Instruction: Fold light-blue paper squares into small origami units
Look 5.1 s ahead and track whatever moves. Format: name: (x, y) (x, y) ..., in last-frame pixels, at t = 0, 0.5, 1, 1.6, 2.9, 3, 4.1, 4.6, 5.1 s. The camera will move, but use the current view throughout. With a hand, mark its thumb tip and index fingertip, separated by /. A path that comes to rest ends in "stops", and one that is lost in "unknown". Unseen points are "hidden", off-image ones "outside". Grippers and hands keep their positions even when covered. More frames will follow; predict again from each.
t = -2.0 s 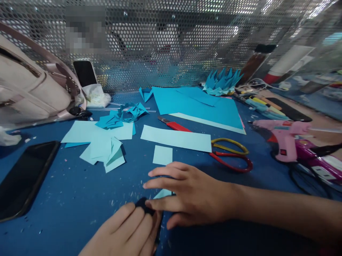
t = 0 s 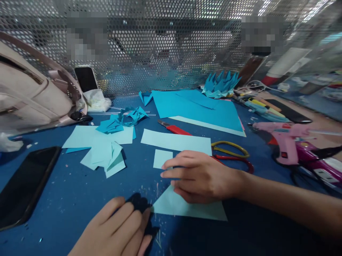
light-blue paper strip: (190, 205) (196, 212) (208, 244) (179, 225) (185, 222) (184, 223) (188, 228) (189, 237) (188, 240)
left hand: (149, 226)/(153, 213) (146, 219)/(154, 217) (165, 199)/(161, 206) (159, 191)/(159, 197) (157, 211)/(174, 190) (161, 208)/(169, 191) unknown
right hand: (174, 191)/(177, 188) (170, 208)/(169, 191) (173, 210)/(175, 205) (171, 192)/(174, 192) (174, 190)/(175, 191) (174, 191)/(174, 192) (180, 211)/(187, 199) (168, 227)/(153, 210) (182, 198)/(195, 200)

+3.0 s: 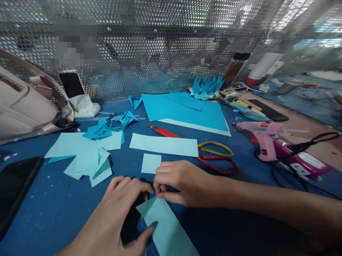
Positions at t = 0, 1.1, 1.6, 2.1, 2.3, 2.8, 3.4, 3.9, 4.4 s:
light-blue paper strip: (168, 228) (172, 232) (173, 241) (171, 244) (175, 250) (174, 248) (174, 250) (175, 254) (158, 250)
right hand: (160, 194)/(160, 195) (164, 215)/(172, 202) (152, 233)/(138, 217) (166, 202)/(180, 203) (167, 202)/(175, 203) (159, 206)/(173, 202) (159, 221)/(151, 210) (159, 213)/(151, 209) (155, 208)/(156, 208)

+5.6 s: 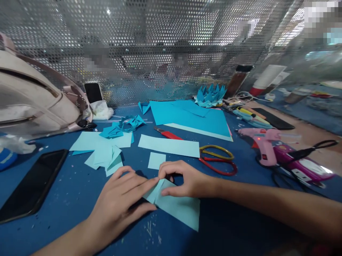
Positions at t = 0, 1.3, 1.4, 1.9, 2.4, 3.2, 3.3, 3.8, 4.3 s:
light-blue paper strip: (175, 203) (164, 207) (167, 209) (165, 205) (167, 197) (167, 190) (166, 190) (159, 187) (156, 198)
left hand: (154, 202)/(160, 179) (144, 176)/(148, 178) (147, 182)/(155, 180) (158, 190)/(164, 180) (160, 190)/(166, 180) (160, 193)/(163, 174) (160, 197)/(161, 175) (148, 176)/(149, 161) (148, 179)/(151, 173)
right hand: (159, 196)/(161, 187) (157, 197)/(167, 192) (157, 193)/(168, 189) (158, 191)/(168, 184) (158, 186)/(159, 178) (158, 174)/(162, 171) (158, 173)/(163, 170) (158, 178)/(159, 164) (157, 181)/(156, 174)

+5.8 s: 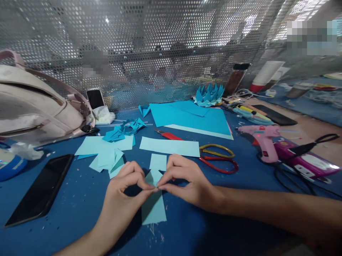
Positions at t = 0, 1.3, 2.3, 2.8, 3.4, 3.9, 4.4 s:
light-blue paper strip: (154, 199) (154, 186) (165, 205) (172, 209) (153, 196) (165, 200) (167, 201)
left hand: (155, 183)/(146, 198) (144, 169)/(141, 177) (147, 164)/(152, 159) (163, 203)/(165, 175) (162, 196)/(149, 182) (161, 199)/(148, 194) (157, 183)/(156, 189)
right hand: (159, 185)/(159, 186) (162, 168)/(162, 162) (161, 182)/(164, 185) (162, 189)/(162, 192) (157, 192)/(155, 181) (157, 199)/(159, 195) (157, 191)/(159, 194)

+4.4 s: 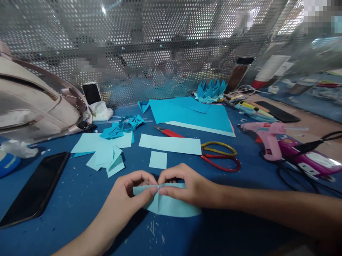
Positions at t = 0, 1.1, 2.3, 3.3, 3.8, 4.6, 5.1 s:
light-blue paper strip: (168, 202) (168, 204) (169, 197) (172, 189) (168, 197) (175, 211) (173, 209)
left hand: (157, 183)/(156, 189) (159, 184)/(157, 190) (157, 185)/(151, 188) (141, 167)/(137, 178) (135, 166)/(140, 158) (150, 207)/(156, 206) (146, 210)/(148, 208)
right hand: (158, 192)/(160, 195) (158, 194)/(159, 198) (156, 186)/(158, 189) (157, 181)/(170, 180) (160, 179)/(160, 180) (169, 203)/(162, 201) (173, 205)/(171, 201)

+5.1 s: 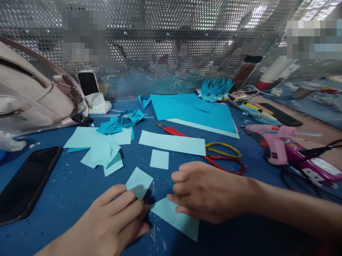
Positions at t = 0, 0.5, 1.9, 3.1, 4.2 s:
light-blue paper strip: (177, 216) (182, 220) (172, 225) (171, 222) (159, 214)
left hand: (149, 217)/(149, 214) (162, 216)/(153, 204) (146, 189)/(152, 186) (154, 202)/(156, 209) (155, 194)/(136, 215)
right hand: (178, 211)/(175, 206) (169, 218)/(175, 197) (163, 210)/(169, 203) (167, 201)/(172, 202) (158, 202)/(164, 196)

